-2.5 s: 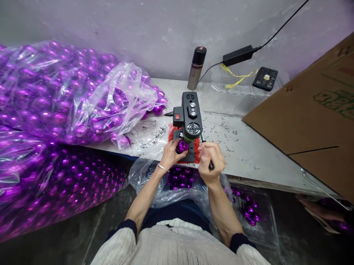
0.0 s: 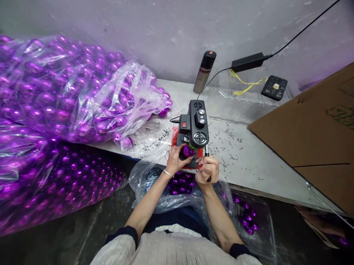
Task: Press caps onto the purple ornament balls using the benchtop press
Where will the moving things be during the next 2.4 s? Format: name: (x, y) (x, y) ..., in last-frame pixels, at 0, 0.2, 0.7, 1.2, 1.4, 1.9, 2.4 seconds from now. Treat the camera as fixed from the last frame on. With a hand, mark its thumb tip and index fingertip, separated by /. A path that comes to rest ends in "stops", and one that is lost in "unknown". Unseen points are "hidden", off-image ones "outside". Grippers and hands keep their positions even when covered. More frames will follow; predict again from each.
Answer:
shiny purple ornament ball: (187, 152) (187, 152) (187, 152) (183, 168) (169, 186) hidden hidden
shiny purple ornament ball: (126, 144) (126, 144) (126, 144) (126, 144) (126, 144) (139, 142) (170, 147)
press lever with black grip: (208, 169) (208, 169) (213, 169) stops
left hand: (191, 157)/(185, 145) (191, 157)/(186, 145) (192, 157)/(186, 145) (184, 179)/(176, 155) (150, 141)/(148, 132) (145, 143)/(138, 134) (164, 139)/(169, 142)
right hand: (206, 169)/(199, 170) (206, 169)/(199, 171) (210, 163)/(202, 170) (212, 161)/(204, 169) (211, 161)/(203, 168) (210, 162)/(202, 168) (209, 163)/(202, 169)

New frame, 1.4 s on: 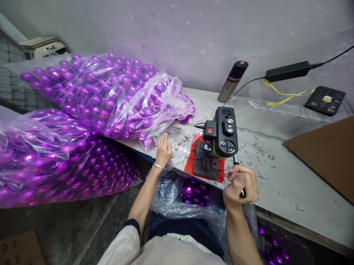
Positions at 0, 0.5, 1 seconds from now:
shiny purple ornament ball: (148, 144) (160, 143) (191, 152)
left hand: (171, 144)/(169, 135) (165, 146)/(160, 136) (185, 143)/(189, 147)

